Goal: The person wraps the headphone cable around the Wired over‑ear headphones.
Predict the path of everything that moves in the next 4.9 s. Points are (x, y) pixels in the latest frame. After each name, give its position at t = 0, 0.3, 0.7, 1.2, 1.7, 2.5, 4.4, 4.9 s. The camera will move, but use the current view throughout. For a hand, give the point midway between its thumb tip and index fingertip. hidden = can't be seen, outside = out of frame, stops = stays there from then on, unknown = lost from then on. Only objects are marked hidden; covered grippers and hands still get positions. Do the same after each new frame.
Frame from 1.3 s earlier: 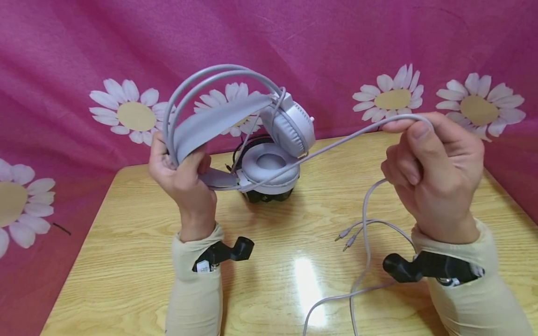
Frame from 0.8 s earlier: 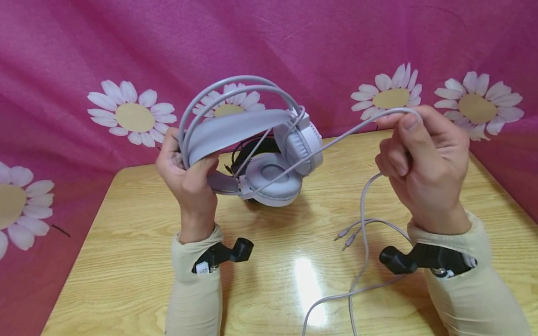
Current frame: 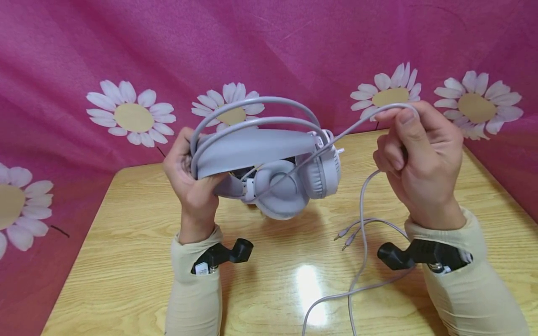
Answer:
white wired over-ear headphones: (267, 163) (268, 166) (265, 169) (257, 169) (271, 173) (270, 176) (283, 141) (285, 137)
left hand: (224, 158) (223, 159) (217, 156) (204, 156) (223, 157) (219, 153) (211, 152) (216, 153)
right hand: (388, 119) (390, 119) (390, 119) (373, 126) (373, 123) (370, 128) unknown

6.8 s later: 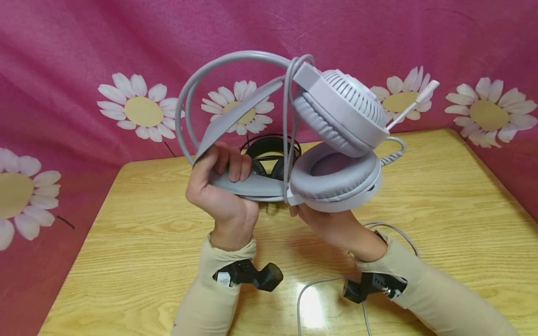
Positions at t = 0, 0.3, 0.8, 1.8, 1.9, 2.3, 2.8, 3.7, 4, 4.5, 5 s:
white wired over-ear headphones: (290, 135) (274, 130) (269, 128) (255, 124) (256, 124) (258, 125) (264, 128) (275, 158) (276, 170) (277, 178) (281, 181)
left hand: (222, 163) (213, 164) (208, 161) (208, 145) (209, 145) (214, 145) (221, 144) (226, 144) (229, 146) (234, 147) (234, 151)
right hand: (295, 202) (282, 202) (276, 215) (293, 214) (296, 213) (310, 210) (337, 200) (369, 171) (373, 162) (374, 156) (375, 147)

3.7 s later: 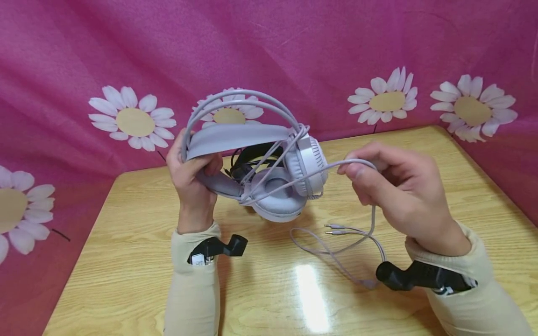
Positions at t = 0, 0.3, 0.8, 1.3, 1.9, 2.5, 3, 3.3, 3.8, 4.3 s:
white wired over-ear headphones: (259, 161) (261, 173) (262, 181) (267, 184) (280, 192) (265, 189) (268, 173) (271, 165) (294, 162) (304, 162)
left hand: (212, 150) (215, 152) (218, 152) (219, 156) (231, 157) (211, 158) (207, 151) (208, 150) (228, 155) (234, 158)
right hand: (348, 170) (352, 161) (355, 156) (358, 147) (354, 151) (350, 156) (346, 145) (336, 142) unknown

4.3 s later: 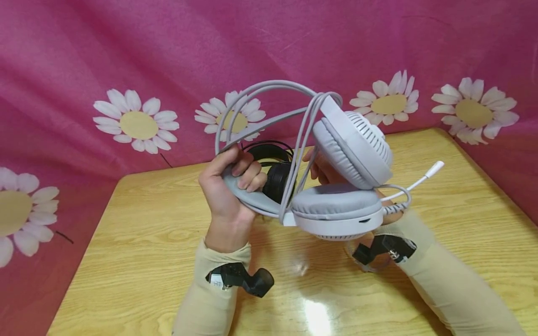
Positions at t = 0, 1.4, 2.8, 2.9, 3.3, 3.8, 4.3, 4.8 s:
white wired over-ear headphones: (307, 164) (281, 146) (271, 143) (272, 143) (270, 142) (273, 142) (268, 143) (262, 142)
left hand: (238, 160) (213, 160) (216, 161) (216, 161) (216, 161) (221, 155) (222, 151) (223, 148)

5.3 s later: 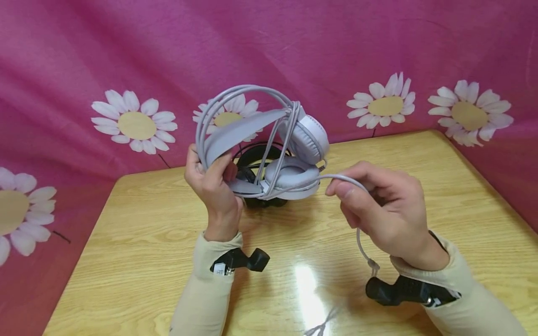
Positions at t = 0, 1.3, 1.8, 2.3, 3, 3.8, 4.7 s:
white wired over-ear headphones: (266, 147) (284, 163) (288, 168) (292, 172) (293, 179) (283, 179) (273, 190)
left hand: (229, 151) (244, 156) (244, 159) (245, 165) (245, 160) (222, 169) (190, 176)
right hand: (337, 188) (365, 145) (368, 137) (370, 136) (371, 137) (374, 132) (381, 125)

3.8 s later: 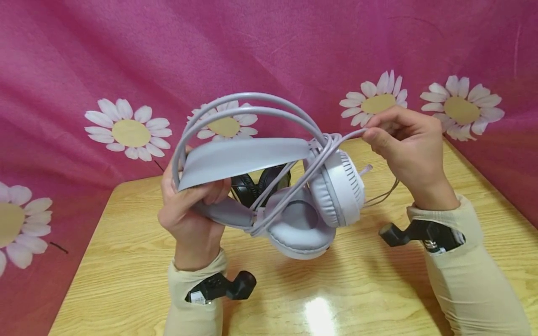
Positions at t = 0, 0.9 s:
white wired over-ear headphones: (274, 181) (265, 193)
left hand: (211, 173) (181, 182)

